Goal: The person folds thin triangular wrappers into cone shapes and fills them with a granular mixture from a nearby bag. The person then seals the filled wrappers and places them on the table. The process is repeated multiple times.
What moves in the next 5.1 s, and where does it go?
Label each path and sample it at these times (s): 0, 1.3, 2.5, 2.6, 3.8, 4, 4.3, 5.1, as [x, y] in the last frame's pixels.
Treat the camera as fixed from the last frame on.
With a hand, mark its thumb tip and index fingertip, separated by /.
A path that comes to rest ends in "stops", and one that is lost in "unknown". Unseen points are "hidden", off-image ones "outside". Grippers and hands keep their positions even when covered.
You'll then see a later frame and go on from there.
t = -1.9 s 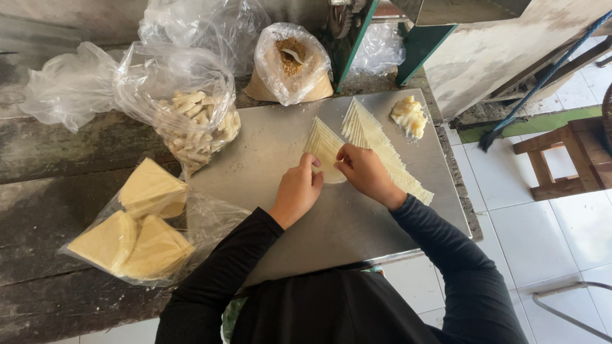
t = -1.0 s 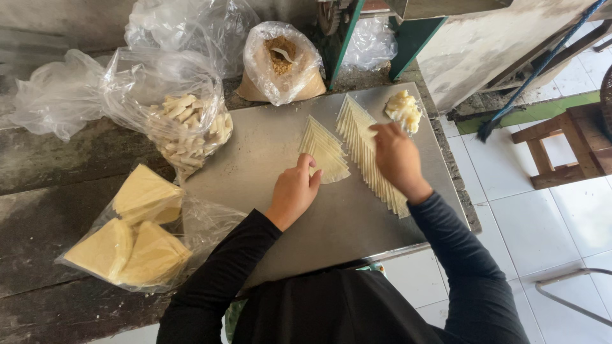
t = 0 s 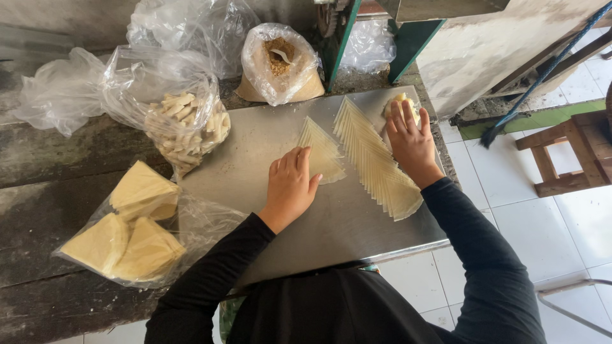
left hand: [319, 176]/[308, 148] [328, 204]/[319, 162] stops
right hand: [399, 132]/[392, 115] [347, 152]/[314, 138] [336, 114]/[308, 105] [342, 119]/[310, 108] [330, 124]/[312, 109] [336, 134]/[316, 118] [342, 156]/[310, 143] [346, 147]/[324, 127]

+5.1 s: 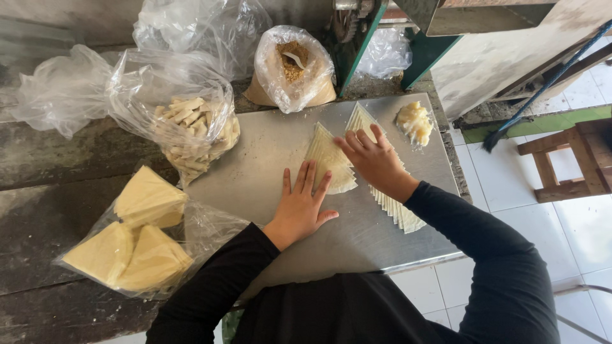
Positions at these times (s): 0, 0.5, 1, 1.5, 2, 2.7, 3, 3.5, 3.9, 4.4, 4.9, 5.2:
small plastic spoon: [294, 58] [294, 58] [294, 58] [294, 58] [294, 58] [294, 58] [294, 58] [286, 50] [291, 58] [306, 45] [308, 54] [304, 59]
thin triangular pastry wrapper: [339, 178] [339, 178] [329, 177] [330, 178] [329, 170] [281, 161] [291, 164] stops
left hand: [336, 214]/[328, 172] [331, 198]/[321, 168] [318, 185]/[317, 183] [316, 190]/[318, 187] [318, 184]/[315, 167] [267, 156]/[270, 158] [274, 168]/[272, 160] stops
right hand: [356, 156]/[335, 136] [371, 170]/[336, 159] [356, 188]/[332, 177] [346, 200]/[341, 186] [339, 163]/[339, 158] [281, 172]/[279, 165] [308, 87]/[314, 61] [292, 53]/[288, 46] [299, 54]/[296, 50] [311, 37]/[311, 35] [322, 38]/[316, 41] [322, 43]/[314, 47]

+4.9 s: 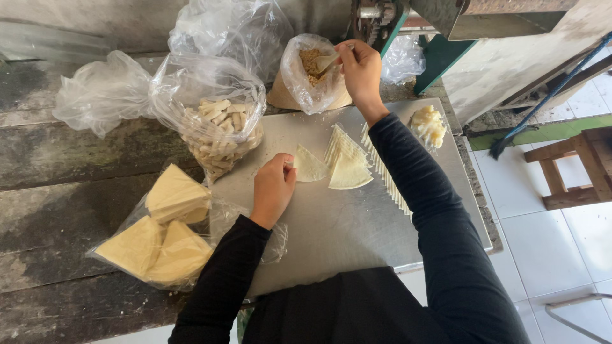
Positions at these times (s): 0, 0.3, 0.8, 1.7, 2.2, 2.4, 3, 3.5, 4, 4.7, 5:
small plastic spoon: [328, 61] [324, 65] [338, 63] [316, 174] [345, 147] [353, 74] [315, 67] stops
left hand: [295, 170]/[292, 159] [295, 170]/[291, 159] [294, 172]/[292, 160] [294, 170]/[291, 160] [294, 169]/[292, 159] [290, 169]/[292, 158] [302, 170]/[296, 162] [299, 168]/[296, 161] [298, 167]/[297, 161] [296, 177]/[302, 164] [301, 177]/[301, 173]
right hand: [343, 46]/[337, 48] [342, 51]/[334, 55] [372, 58]/[362, 56] [335, 181]/[325, 175] [365, 155]/[363, 156] [373, 85]/[368, 79] [345, 176]/[328, 172] [324, 173]/[319, 168] [310, 171]/[308, 164] [312, 174]/[306, 168] [311, 183]/[306, 170]

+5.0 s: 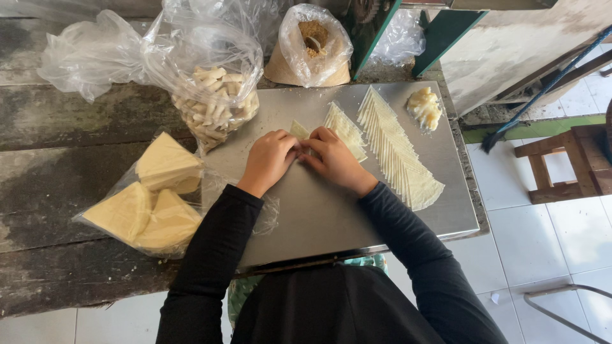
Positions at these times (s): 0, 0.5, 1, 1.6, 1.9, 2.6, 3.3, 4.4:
left hand: [296, 152]/[296, 147] [295, 139]/[292, 137] [301, 144]/[295, 144] [298, 142]/[290, 140] [298, 145]/[293, 145] [296, 140]/[292, 138] [292, 141]/[297, 132] [309, 121]/[304, 110]
right hand: [305, 158]/[302, 145] [301, 141]/[303, 138] [301, 142]/[305, 136] [300, 141]/[309, 135] [304, 146]/[306, 141] [302, 139]/[306, 135] [311, 137]/[300, 125] [338, 141]/[340, 138]

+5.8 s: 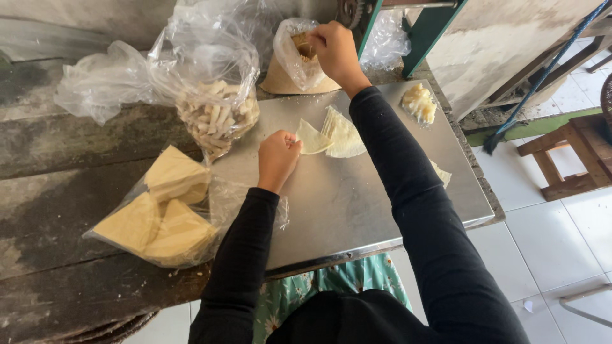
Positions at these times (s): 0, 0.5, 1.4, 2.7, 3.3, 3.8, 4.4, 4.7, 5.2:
small plastic spoon: [306, 44] [315, 45] [325, 132] [333, 38] [310, 54] stops
left hand: [300, 142]/[293, 140] [298, 143]/[293, 137] [295, 145]/[292, 136] [295, 145]/[295, 133] [306, 143]/[304, 144] stops
right hand: [310, 38]/[311, 35] [335, 28]/[329, 31] [353, 118]/[344, 121] [349, 43]/[345, 36] [332, 144]/[336, 134] [330, 142]/[336, 139] [319, 149]/[315, 140] [318, 152]/[312, 146] [314, 155]/[313, 147]

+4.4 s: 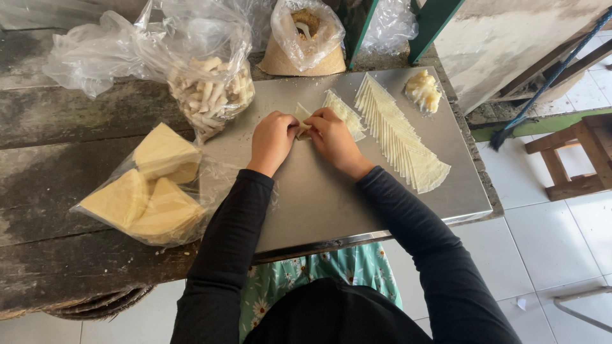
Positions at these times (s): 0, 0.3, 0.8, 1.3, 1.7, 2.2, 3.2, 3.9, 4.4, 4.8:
thin triangular pastry wrapper: [303, 126] [301, 127] [301, 124] [303, 130] [299, 123] [300, 126] [300, 124] [298, 108] [260, 21] hidden
left hand: [299, 127]/[296, 125] [295, 125]/[294, 121] [297, 127]/[294, 125] [296, 124]/[295, 123] [298, 124]/[294, 125] [298, 130]/[294, 128] [292, 120]/[288, 121] [292, 115]/[292, 105] [260, 38]/[241, 38] [306, 104]/[308, 98]
right hand: [310, 132]/[305, 122] [308, 134]/[302, 129] [304, 138]/[304, 129] [304, 128]/[309, 122] [304, 123]/[306, 120] [306, 126]/[310, 122] [305, 118]/[305, 114] [317, 111]/[300, 83] [321, 145]/[327, 131] [326, 140]/[331, 133]

